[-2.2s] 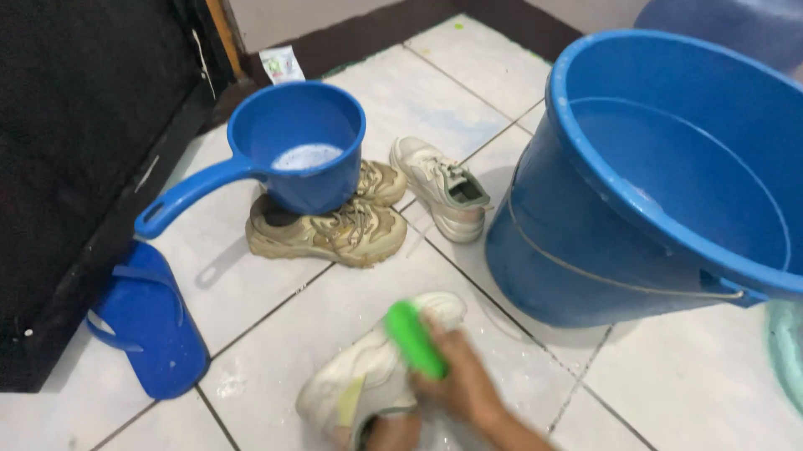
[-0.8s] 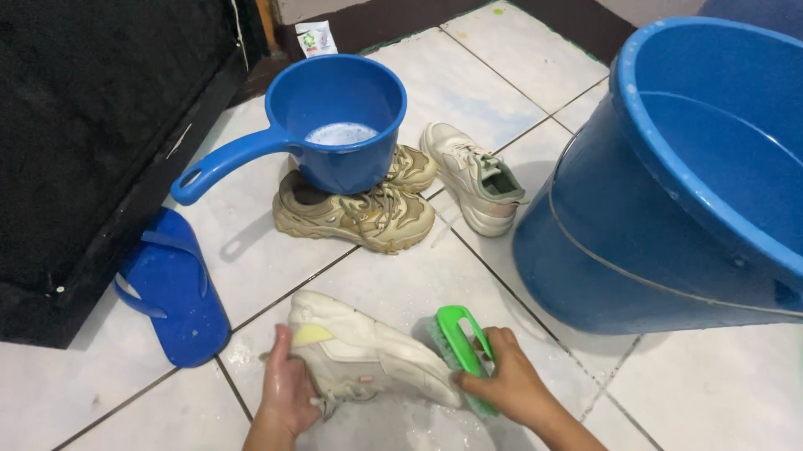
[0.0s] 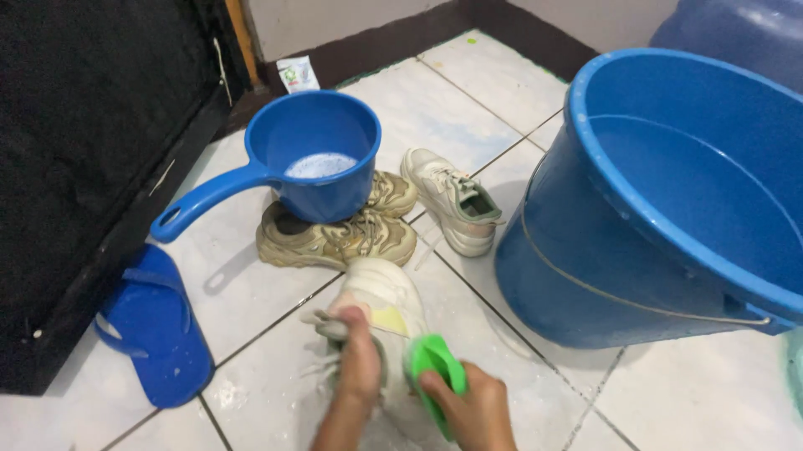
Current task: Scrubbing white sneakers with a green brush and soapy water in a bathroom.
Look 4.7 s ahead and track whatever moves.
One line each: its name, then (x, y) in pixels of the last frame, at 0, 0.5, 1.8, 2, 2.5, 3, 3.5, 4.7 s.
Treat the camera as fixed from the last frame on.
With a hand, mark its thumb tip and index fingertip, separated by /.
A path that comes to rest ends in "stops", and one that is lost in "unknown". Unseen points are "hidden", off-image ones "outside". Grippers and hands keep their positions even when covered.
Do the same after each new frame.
white sneaker: (386, 326) (415, 296) (409, 316) (392, 298) (401, 315) (388, 332) (401, 328) (428, 298)
green scrub brush: (435, 380) (449, 341) (464, 367) (436, 338) (496, 367) (482, 349) (508, 374) (467, 350)
left hand: (347, 307)/(375, 304) (397, 298)/(426, 303) (392, 328)/(415, 347) (386, 327)/(427, 326) (421, 348)/(418, 330) (415, 364)/(412, 370) (427, 366)/(413, 377) (389, 286)/(422, 283)
right hand: (425, 370)/(443, 374) (438, 351)/(448, 353) (446, 366)/(458, 361) (433, 354)/(447, 354) (487, 362)/(493, 369) (459, 350)/(471, 341) (495, 376)/(514, 375) (439, 362)/(461, 346)

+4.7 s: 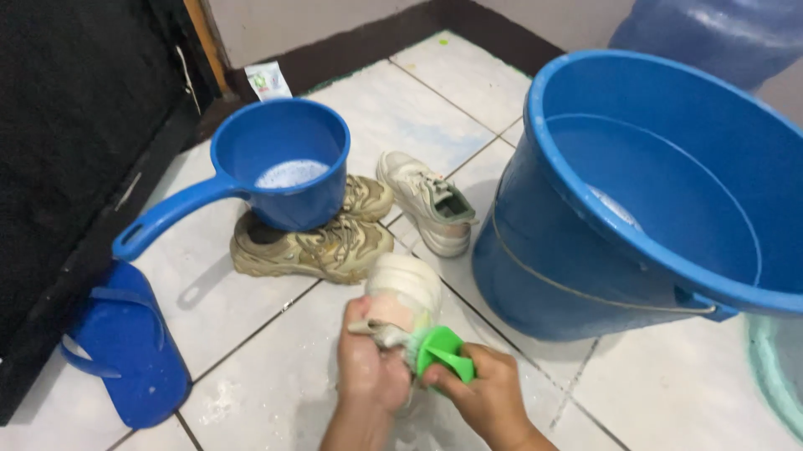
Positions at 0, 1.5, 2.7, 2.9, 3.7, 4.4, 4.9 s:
white sneaker: (401, 304) (369, 333) (376, 316) (380, 314) (382, 349) (371, 366) (366, 371)
green scrub brush: (442, 355) (422, 332) (483, 304) (469, 306) (433, 286) (410, 286) (413, 334)
left hand: (362, 295)/(395, 289) (325, 323)/(358, 316) (361, 326)/(388, 311) (357, 328)/(392, 316) (380, 337)/(369, 382) (366, 342)/(348, 295) (361, 346)/(337, 319)
right hand: (413, 369)/(435, 351) (413, 343)/(427, 349) (468, 305)/(488, 311) (450, 326)/(459, 300) (413, 335)/(421, 294) (377, 339)/(389, 315) (400, 374)/(435, 346)

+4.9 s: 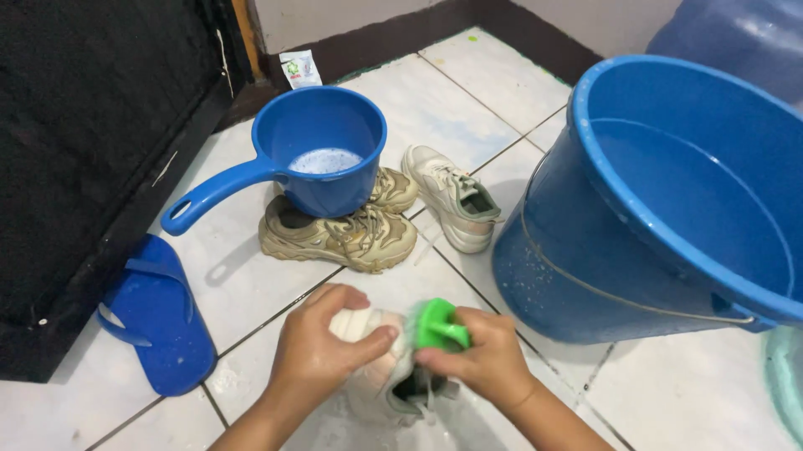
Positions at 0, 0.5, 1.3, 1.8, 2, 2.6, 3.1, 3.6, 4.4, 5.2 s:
white sneaker: (391, 361) (401, 369) (409, 372) (396, 365) (381, 341) (383, 355) (385, 366) (356, 366) (406, 413) (400, 402)
green scrub brush: (438, 328) (471, 322) (466, 371) (443, 315) (415, 346) (401, 341) (462, 317) (454, 338) (399, 352) (472, 317)
left hand: (388, 335)/(364, 308) (388, 349)/(379, 321) (400, 431)/(417, 319) (387, 376)/(401, 337) (377, 373)/(405, 329) (396, 374)/(401, 338) (359, 355)/(389, 324) (293, 330)/(268, 305) (395, 332)/(400, 332) (396, 350)/(399, 333)
right hand: (423, 366)/(458, 341) (460, 353)/(491, 331) (454, 432)/(494, 385) (410, 382)/(454, 344) (400, 405)/(442, 366) (388, 391)/(431, 354) (433, 360)/(472, 339) (444, 346)/(442, 333) (391, 397)/(409, 368) (456, 334)/(478, 329)

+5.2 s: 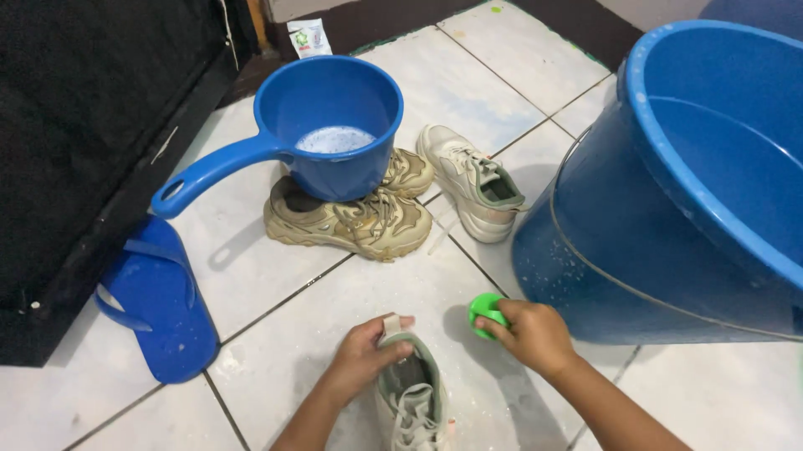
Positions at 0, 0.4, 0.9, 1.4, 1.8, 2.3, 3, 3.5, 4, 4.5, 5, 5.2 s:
white sneaker: (412, 401) (420, 418) (412, 410) (416, 408) (439, 374) (449, 325) (434, 336) (436, 336) (438, 334) (436, 327) (453, 308) (425, 279)
green scrub brush: (488, 316) (407, 349) (425, 327) (487, 334) (519, 316) (388, 351) (485, 385) (532, 339) (627, 197) (781, 135) (681, 216) (690, 201)
left hand: (408, 347)/(412, 330) (393, 353)/(396, 330) (397, 342)/(403, 331) (414, 343)/(412, 318) (387, 329)/(365, 328) (400, 393)/(386, 326) (397, 383)/(373, 328) (399, 388)/(377, 325) (419, 353)/(422, 352) (423, 313)/(432, 313) (402, 291)/(436, 291) (362, 289)/(400, 280)
right hand: (471, 333)/(494, 329) (412, 384)/(418, 367) (397, 376)/(415, 356) (476, 337)/(494, 330) (506, 295)/(511, 301) (397, 376)/(417, 342) (480, 401)/(486, 382) (526, 342)/(542, 342) (626, 217)/(622, 191) outside/(797, 105) (662, 225)/(651, 199) (633, 243)/(630, 228)

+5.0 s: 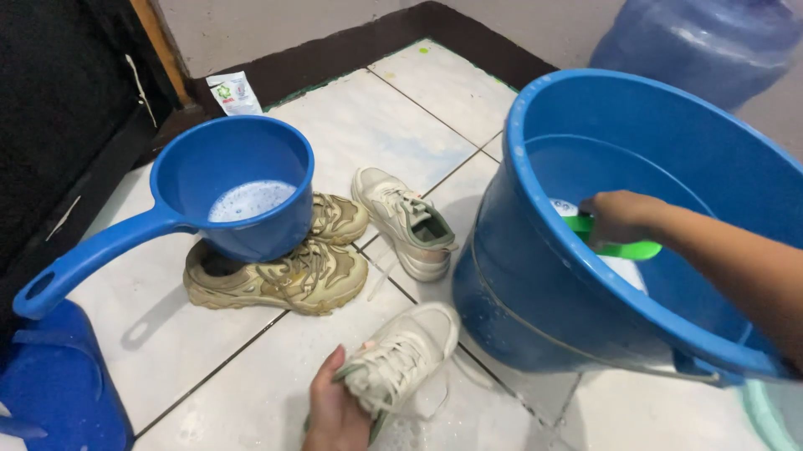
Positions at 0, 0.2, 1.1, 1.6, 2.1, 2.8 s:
white sneaker: (399, 357) (368, 330) (357, 369) (357, 401) (335, 400) (338, 384)
green scrub brush: (609, 238) (612, 226) (645, 114) (381, 368) (362, 372) (404, 348)
left hand: (343, 347)/(381, 340) (299, 351)/(343, 333) (279, 383)/(337, 357) (303, 402)/(345, 385) (280, 404)/(342, 381) (264, 409)/(318, 380)
right hand: (593, 249)/(581, 223) (573, 265)/(569, 250) (628, 123)/(617, 98) (359, 402)/(390, 373) (369, 385)/(393, 361) (388, 359)/(412, 353)

